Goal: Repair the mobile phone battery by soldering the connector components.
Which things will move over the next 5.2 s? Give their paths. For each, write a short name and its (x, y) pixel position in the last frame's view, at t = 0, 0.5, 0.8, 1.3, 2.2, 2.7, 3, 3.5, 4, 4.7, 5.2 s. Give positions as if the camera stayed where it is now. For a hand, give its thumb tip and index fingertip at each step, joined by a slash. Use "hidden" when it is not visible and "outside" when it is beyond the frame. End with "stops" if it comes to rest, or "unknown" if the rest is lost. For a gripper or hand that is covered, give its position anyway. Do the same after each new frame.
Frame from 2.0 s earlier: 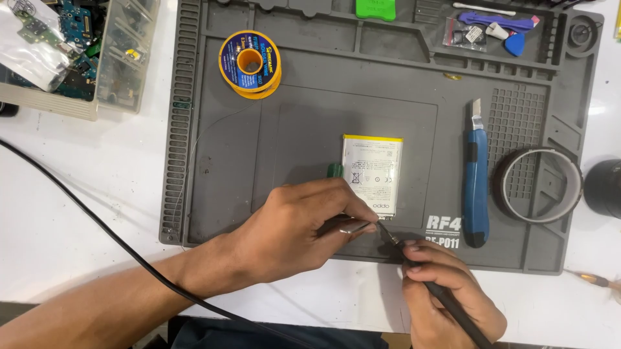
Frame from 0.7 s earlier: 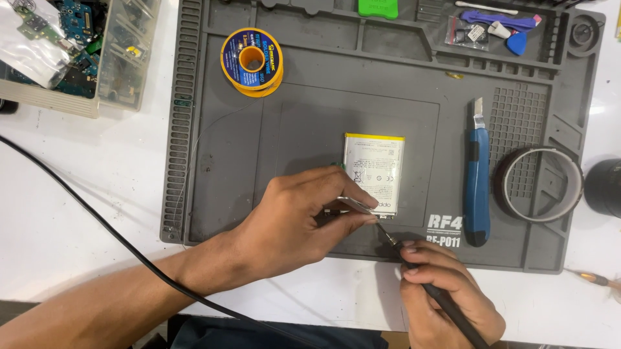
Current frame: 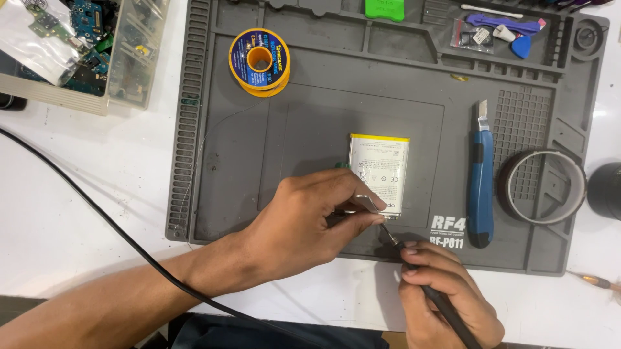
black soldering iron: (437, 296) (436, 297) (442, 294) (442, 293) (447, 293) (447, 293) (451, 294) (427, 300) (391, 304) (440, 286) (445, 285)
metal tweezers: (369, 205) (365, 198) (368, 203) (371, 209) (367, 209) (363, 206) (362, 204) (367, 202) (365, 208) (269, 127) (227, 112)
left hand: (380, 219)/(375, 211) (379, 214)/(376, 207) (379, 220)/(379, 208) (381, 223)/(379, 211) (381, 222)/(376, 214) (379, 220)/(374, 212) (379, 220)/(374, 212) (379, 220)/(374, 212) (377, 220)/(375, 214) (283, 158)/(276, 152) (220, 176)/(214, 138)
right hand: (404, 263)/(401, 276) (410, 265)/(405, 283) (412, 265)/(411, 280) (410, 265)/(409, 278) (412, 265)/(414, 274) (412, 266)/(413, 276) (419, 265)/(418, 280) (405, 267)/(394, 280) (384, 269)/(367, 280) (422, 274)/(425, 284) (434, 298)/(438, 290)

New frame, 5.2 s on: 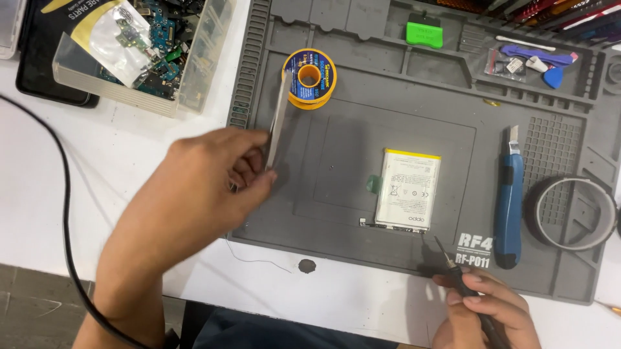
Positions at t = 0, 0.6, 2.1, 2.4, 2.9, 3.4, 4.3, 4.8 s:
black soldering iron: (472, 300) (477, 305) (492, 311) (472, 304) (464, 300) (465, 300) (463, 302) (484, 305)
metal tweezers: (278, 121) (285, 170) stops
thin solder wire strand: (238, 258) (234, 188) hidden (289, 162) (284, 160) (283, 160) (281, 160) (282, 167)
left hand: (272, 178)/(266, 143) (234, 264)/(242, 269) (394, 235)/(423, 235) (391, 231)/(433, 218) (382, 235)/(427, 217) (384, 234)/(425, 218) (382, 234)/(425, 218) (383, 251)/(424, 230)
right hand: (461, 312)/(465, 304) (463, 297)/(469, 313) (459, 293)/(473, 301) (444, 282)/(451, 292) (437, 275)/(443, 286) (433, 274)/(440, 285) (433, 275)/(437, 286) (462, 279)/(471, 296)

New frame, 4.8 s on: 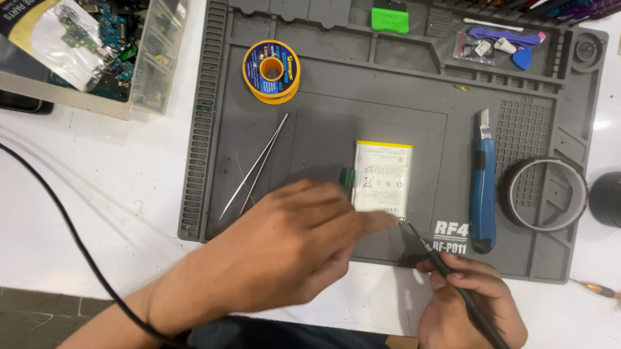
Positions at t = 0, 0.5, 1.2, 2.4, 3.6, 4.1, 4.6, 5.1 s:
black soldering iron: (459, 290) (459, 270) (449, 277) (454, 273) stops
metal tweezers: (256, 165) (256, 165) (256, 190) (264, 148) (265, 147) (264, 153) (266, 208) (279, 185)
thin solder wire strand: (239, 163) (78, 202) hidden (134, 302) stops
left hand: (350, 243)/(388, 219) (122, 289)/(151, 268) (237, 226)/(236, 209) (273, 165)/(282, 163) (280, 164)/(289, 162) (283, 169)/(292, 163) (282, 194)/(290, 183) (268, 192)/(296, 177)
right hand: (437, 266)/(446, 282) (447, 281)/(455, 267) (437, 276)/(442, 287) (441, 279)/(451, 280) (444, 268)/(451, 284) (441, 276)/(452, 282) (442, 295)/(454, 280) (446, 299)/(455, 280)

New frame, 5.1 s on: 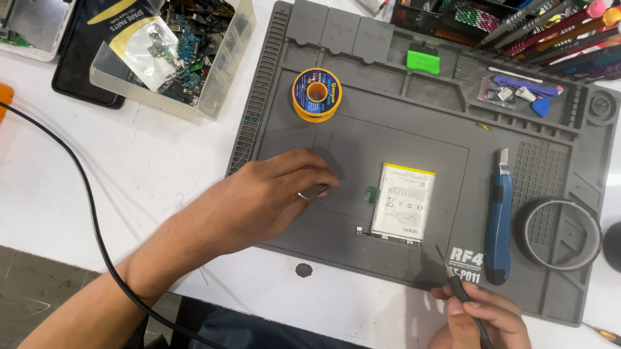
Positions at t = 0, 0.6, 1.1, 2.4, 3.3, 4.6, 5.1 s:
black soldering iron: (466, 302) (466, 303) (466, 303) (466, 304) (460, 313) (452, 313) (451, 312)
metal tweezers: (313, 192) (322, 193) (323, 203) (321, 196) (426, 227) (430, 232) (430, 231)
left hand: (305, 197)/(334, 185) (303, 191)/(337, 185) (322, 194)/(338, 186) (298, 191)/(336, 186) (421, 241)/(417, 241) (420, 242)/(419, 240) (415, 241)/(423, 237)
right hand: (456, 325)/(466, 306) (455, 319)/(465, 307) (457, 316)/(463, 306) (457, 306)/(461, 310) (441, 296)/(447, 304) (430, 291)/(432, 299) (430, 291)/(430, 296)

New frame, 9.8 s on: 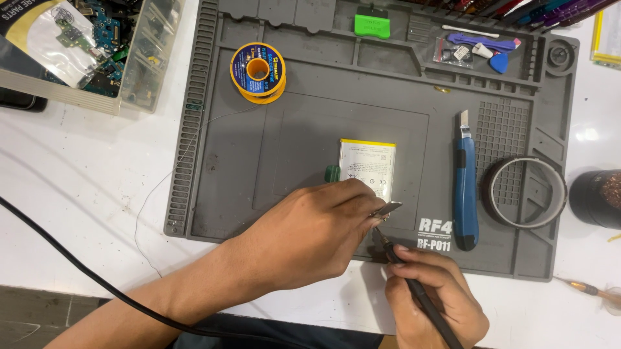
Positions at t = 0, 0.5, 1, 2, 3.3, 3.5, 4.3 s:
metal tweezers: (386, 209) (385, 209) (385, 208) (384, 210) (386, 218) (386, 218) (386, 225)

